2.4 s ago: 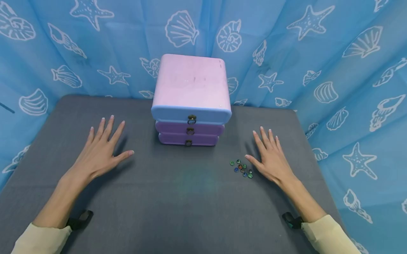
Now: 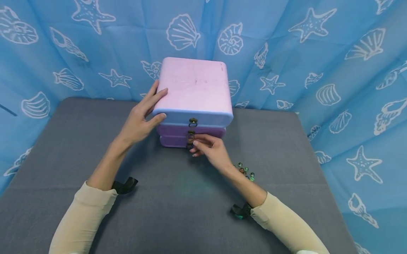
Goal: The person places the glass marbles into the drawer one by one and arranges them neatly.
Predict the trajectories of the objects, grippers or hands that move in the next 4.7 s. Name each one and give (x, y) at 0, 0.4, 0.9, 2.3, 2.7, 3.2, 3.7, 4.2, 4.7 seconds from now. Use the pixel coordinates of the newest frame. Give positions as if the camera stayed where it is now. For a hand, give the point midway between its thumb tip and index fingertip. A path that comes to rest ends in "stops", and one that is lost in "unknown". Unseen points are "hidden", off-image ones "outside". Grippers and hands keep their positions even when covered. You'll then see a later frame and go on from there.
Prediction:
purple plastic drawer with ring pull: (191, 132) (191, 133) (191, 135) (190, 146) (190, 150) (190, 154) stops
right hand: (196, 140) (190, 138) (189, 143) (189, 168) (189, 176) (188, 184) (188, 185) (194, 188) (213, 191)

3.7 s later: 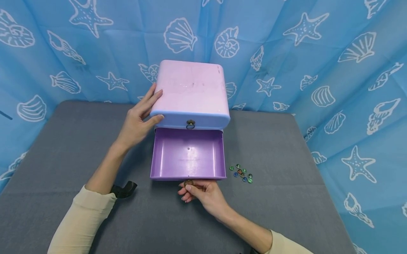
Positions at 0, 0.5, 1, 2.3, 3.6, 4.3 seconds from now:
right hand: (187, 186) (192, 189) (211, 192) (251, 179) (256, 180) (256, 174)

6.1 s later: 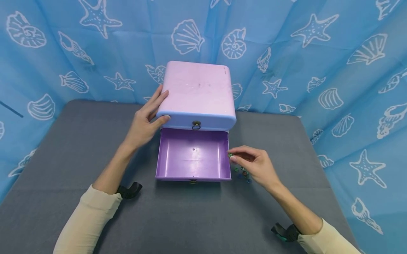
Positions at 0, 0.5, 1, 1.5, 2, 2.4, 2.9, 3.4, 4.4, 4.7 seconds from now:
green glass marble: (230, 155) (214, 151) (200, 148) (189, 145) (179, 145) (176, 146) (175, 148) (175, 150) (171, 175) (171, 175)
right hand: (234, 156) (219, 152) (204, 148) (192, 146) (184, 145) (180, 146) (179, 149) (179, 149) (194, 145) (204, 144)

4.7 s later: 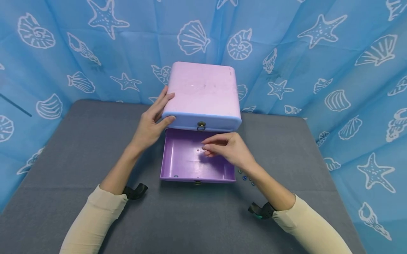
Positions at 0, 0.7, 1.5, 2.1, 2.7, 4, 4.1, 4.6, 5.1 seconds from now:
dark green glass marble: hidden hidden hidden (260, 178) (260, 178) (260, 175) (260, 174) (260, 167) (253, 162)
right hand: (208, 145) (233, 151) (250, 162) (260, 166) (265, 174) (264, 175) (265, 174) (264, 167) (258, 163)

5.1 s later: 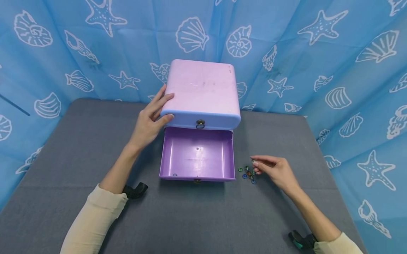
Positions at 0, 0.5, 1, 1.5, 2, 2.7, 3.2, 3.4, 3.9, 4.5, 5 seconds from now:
dark green glass marble: (253, 160) (246, 157) (241, 152) (227, 151) (210, 149) (193, 145) (187, 144) (186, 145) (184, 148) (186, 151) (176, 174)
right hand: (258, 161) (251, 158) (245, 153) (230, 152) (214, 150) (197, 147) (192, 146) (190, 146) (188, 148) (188, 151) (191, 149)

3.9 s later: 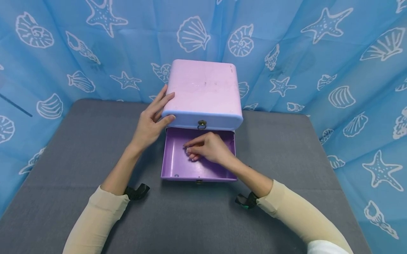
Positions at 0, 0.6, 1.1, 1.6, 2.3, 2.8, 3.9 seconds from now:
dark green glass marble: (186, 150) (187, 152) (178, 176) stops
right hand: (190, 149) (189, 151) (193, 150) (203, 146) (226, 148) (240, 148) (258, 165)

